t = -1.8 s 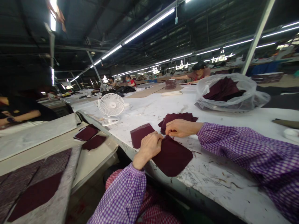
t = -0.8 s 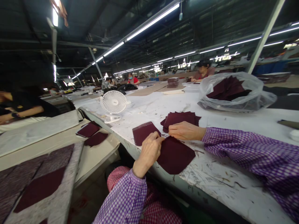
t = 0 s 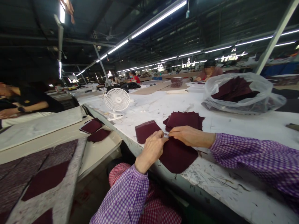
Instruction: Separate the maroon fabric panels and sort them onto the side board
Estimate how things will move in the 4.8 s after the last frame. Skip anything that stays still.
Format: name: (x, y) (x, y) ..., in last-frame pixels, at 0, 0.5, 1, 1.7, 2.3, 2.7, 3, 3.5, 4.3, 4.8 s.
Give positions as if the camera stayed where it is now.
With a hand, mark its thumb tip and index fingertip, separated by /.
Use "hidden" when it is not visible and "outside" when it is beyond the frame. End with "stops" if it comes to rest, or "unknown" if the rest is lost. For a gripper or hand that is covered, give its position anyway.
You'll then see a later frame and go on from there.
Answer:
maroon fabric panel: (178, 156) (177, 156) (177, 156) (177, 157) (176, 158) (176, 146) (182, 124) (181, 129) (181, 129) (182, 124)
maroon fabric panel: (147, 131) (147, 131) (147, 131) (147, 131) (147, 131) (147, 131) (147, 131) (149, 128) (105, 137) (126, 136)
left hand: (163, 141)/(169, 141) (158, 144)/(160, 146) (155, 147)/(156, 149) (152, 147)/(153, 150) (146, 144)/(150, 143) (150, 140)/(151, 140) (149, 137)/(150, 139) (143, 133)/(145, 133) (99, 133)/(96, 133) (124, 130)/(119, 134)
right hand: (175, 137)/(169, 138) (178, 139)/(166, 142) (174, 141)/(159, 144) (174, 140)/(159, 145) (167, 142)/(152, 146) (170, 132)/(171, 134) (183, 114)/(182, 116) (165, 123)/(160, 120) (157, 126)/(153, 123) (180, 122)/(178, 120)

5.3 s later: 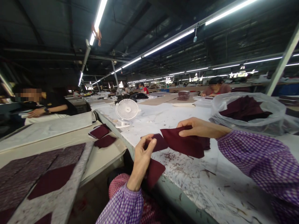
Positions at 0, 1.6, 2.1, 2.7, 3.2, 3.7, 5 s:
maroon fabric panel: (183, 141) (188, 135) stops
maroon fabric panel: (154, 170) (153, 165) (158, 150) (187, 169) (183, 175) stops
left hand: (154, 140)/(153, 136) (149, 133)/(150, 137) (150, 146)/(149, 144) (160, 131)/(168, 143) (172, 152)/(176, 154) (172, 153)/(176, 155) (163, 156)/(164, 161)
right hand: (180, 135)/(177, 135) (161, 151)/(161, 150) (169, 139)/(167, 139) (184, 145)/(181, 148) (185, 147)/(181, 148) (181, 149)/(179, 151) (183, 154)/(177, 158)

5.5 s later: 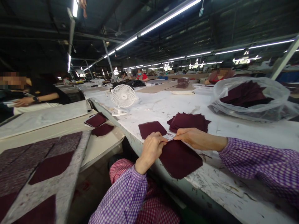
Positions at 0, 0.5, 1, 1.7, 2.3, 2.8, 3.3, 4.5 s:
maroon fabric panel: (180, 159) (180, 161) (178, 161) (178, 159) (188, 125) (189, 121) stops
maroon fabric panel: (152, 129) (152, 129) (152, 129) (152, 129) (151, 127) (172, 144) (185, 165) (179, 155)
left hand: (165, 141)/(168, 142) (163, 143)/(164, 146) (158, 145)/(158, 149) (149, 139)/(150, 139) (151, 134)/(153, 136) (166, 152)/(166, 155) (163, 124)/(167, 133) (170, 138)/(174, 140)

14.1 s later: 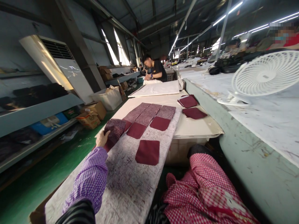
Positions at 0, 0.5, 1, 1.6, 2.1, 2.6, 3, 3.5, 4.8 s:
shingled stack of maroon fabric panels: (114, 133) (92, 134) (175, 132) outside outside outside outside outside outside
left hand: (110, 131)/(108, 132) (88, 131)/(86, 132) (161, 120)/(163, 121) outside/(292, 122) (288, 139)/(277, 136) outside (261, 109)/(269, 110) outside outside

